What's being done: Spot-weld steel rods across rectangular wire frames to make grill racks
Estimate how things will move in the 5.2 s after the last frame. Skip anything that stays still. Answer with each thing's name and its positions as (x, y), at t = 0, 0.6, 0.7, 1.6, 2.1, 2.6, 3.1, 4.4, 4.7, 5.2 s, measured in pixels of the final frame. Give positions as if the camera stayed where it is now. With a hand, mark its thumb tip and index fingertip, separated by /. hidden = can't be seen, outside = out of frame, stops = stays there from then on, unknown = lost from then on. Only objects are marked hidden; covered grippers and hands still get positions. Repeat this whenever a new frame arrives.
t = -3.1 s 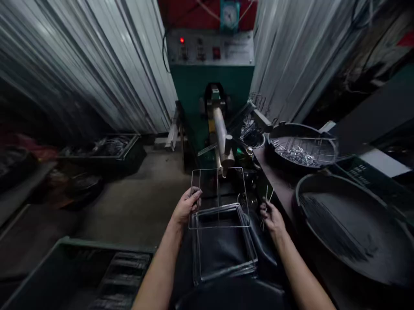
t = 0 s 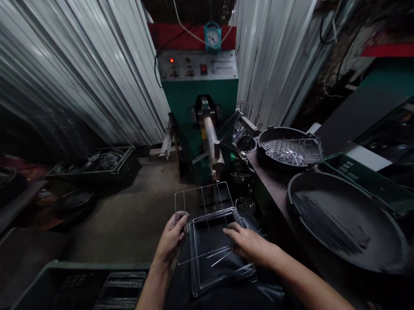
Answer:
rectangular wire frame with cross rods: (206, 221) (205, 218) (206, 218) (206, 186) (202, 172) (199, 168) (208, 180) hidden hidden hidden
small bunch of thin steel rods: (230, 248) (232, 244) (232, 243) (232, 181) (235, 184) (237, 186) (239, 188) (266, 229) (274, 227) (261, 238)
left hand: (187, 216)/(188, 216) (187, 214)/(189, 214) (187, 214)/(189, 214) (191, 183)/(190, 184) (188, 169)/(187, 171) (187, 165)/(184, 167) (196, 177)/(195, 179) (210, 230)/(211, 216) (201, 231)/(197, 220) (195, 237)/(194, 235)
right hand: (236, 249)/(221, 230) (235, 244)/(223, 229) (236, 243)/(223, 228) (222, 182)/(224, 184) (216, 169)/(219, 170) unknown

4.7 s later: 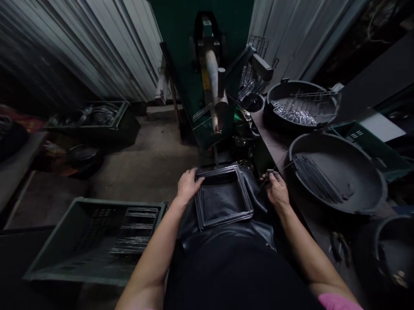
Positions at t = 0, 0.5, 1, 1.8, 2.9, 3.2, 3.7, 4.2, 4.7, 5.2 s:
rectangular wire frame: hidden (222, 197) (222, 180) (238, 167) (239, 158) (240, 157) (239, 158) (238, 156) (237, 149) (231, 121)
small bunch of thin steel rods: (271, 177) (257, 187) (230, 203) (228, 194) hidden hidden hidden hidden hidden (229, 142)
left hand: (203, 178)/(199, 170) (198, 180)/(197, 179) (200, 150)/(200, 156) (226, 162)/(219, 156) (227, 148)/(221, 145) (227, 149)/(221, 145) (217, 145)/(224, 154) (223, 147)/(224, 153) (221, 139)/(220, 143) (216, 116)/(213, 121)
right hand: (268, 175)/(267, 172) (254, 185)/(254, 178) (229, 207)/(222, 189) (227, 199)/(220, 184) (227, 186)/(220, 172) (227, 186)/(220, 173) (226, 186)/(219, 172) (226, 187)/(219, 173) (224, 179)/(217, 167) (231, 142)/(228, 141)

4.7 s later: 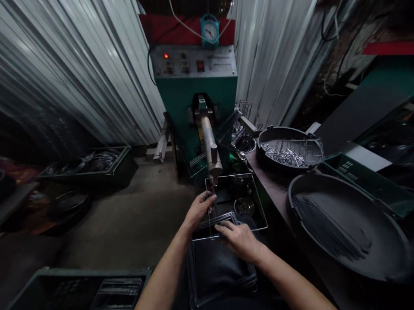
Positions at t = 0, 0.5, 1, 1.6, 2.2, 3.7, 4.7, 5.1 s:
rectangular wire frame: (233, 203) (224, 174) (225, 167) (224, 165) hidden (222, 223) stops
small bunch of thin steel rods: hidden (225, 196) (223, 190) (224, 184) (251, 196) hidden hidden hidden
left hand: (216, 195)/(215, 197) (210, 170)/(208, 173) (213, 175)/(210, 171) (213, 168)/(211, 168) unknown
right hand: (221, 243)/(214, 226) (226, 197)/(224, 195) (224, 191)/(223, 190) (223, 183)/(224, 183) (249, 197)/(247, 191) (224, 264)/(215, 239) (223, 255)/(214, 232) (222, 261)/(215, 233)

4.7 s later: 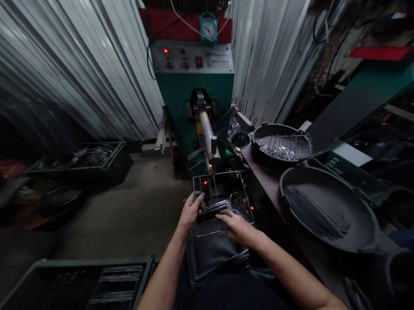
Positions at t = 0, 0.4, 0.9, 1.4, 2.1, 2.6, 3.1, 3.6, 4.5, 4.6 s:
rectangular wire frame: (221, 202) (221, 204) (221, 206) (226, 211) (225, 213) (226, 214) (223, 208) (224, 209) (224, 215) (220, 208)
left hand: (204, 195)/(205, 195) (204, 196)/(204, 197) (205, 201)/(205, 201) (208, 204)/(208, 204) (207, 207)/(208, 205) (208, 207)/(210, 206) (211, 207)/(211, 206) (210, 208)/(211, 208) (212, 212)/(213, 213) (211, 212)/(212, 212)
right hand: (222, 234)/(214, 215) (221, 237)/(215, 215) (221, 223)/(218, 214) (223, 218)/(219, 215) (223, 219)/(219, 214) (224, 216)/(220, 205) (226, 212)/(220, 200) (226, 211)/(221, 200) (223, 207)/(217, 199) (223, 209)/(217, 199)

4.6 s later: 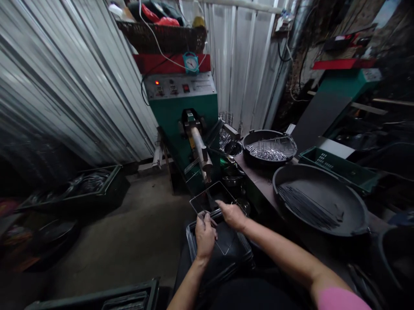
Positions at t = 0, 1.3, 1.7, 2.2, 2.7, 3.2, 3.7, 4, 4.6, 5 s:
rectangular wire frame: (219, 214) (224, 223) (221, 224) (218, 221) (220, 215) (219, 215) (217, 215) (218, 212) stops
small bunch of thin steel rods: hidden hidden hidden (255, 222) (240, 229) hidden hidden hidden hidden hidden
left hand: (210, 217)/(211, 217) (213, 223)/(215, 224) (209, 227)/(212, 227) (200, 220)/(202, 220) (199, 209)/(201, 210) (199, 210)/(201, 210) (197, 209)/(200, 210) (198, 205)/(201, 207) stops
right hand: (222, 214)/(215, 206) (232, 217)/(224, 208) unknown

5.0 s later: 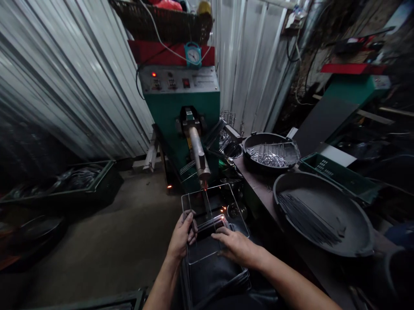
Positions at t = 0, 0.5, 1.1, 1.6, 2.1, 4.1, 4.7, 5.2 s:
rectangular wire frame: (213, 220) (214, 219) (208, 196) (203, 177) (202, 174) hidden hidden (198, 248)
bunch of thin steel rods: hidden hidden hidden hidden hidden (307, 200) (309, 212) (283, 211)
left hand: (193, 214)/(195, 214) (194, 213)/(196, 212) (192, 197)/(192, 201) (186, 175)/(186, 178) (186, 171)/(185, 175) unknown
right hand: (221, 255)/(209, 236) (220, 254)/(210, 234) (215, 227)/(207, 212) (215, 193)/(214, 192) (212, 186)/(213, 185) (303, 204)/(303, 202) (305, 211)/(305, 209) (279, 208)/(278, 206)

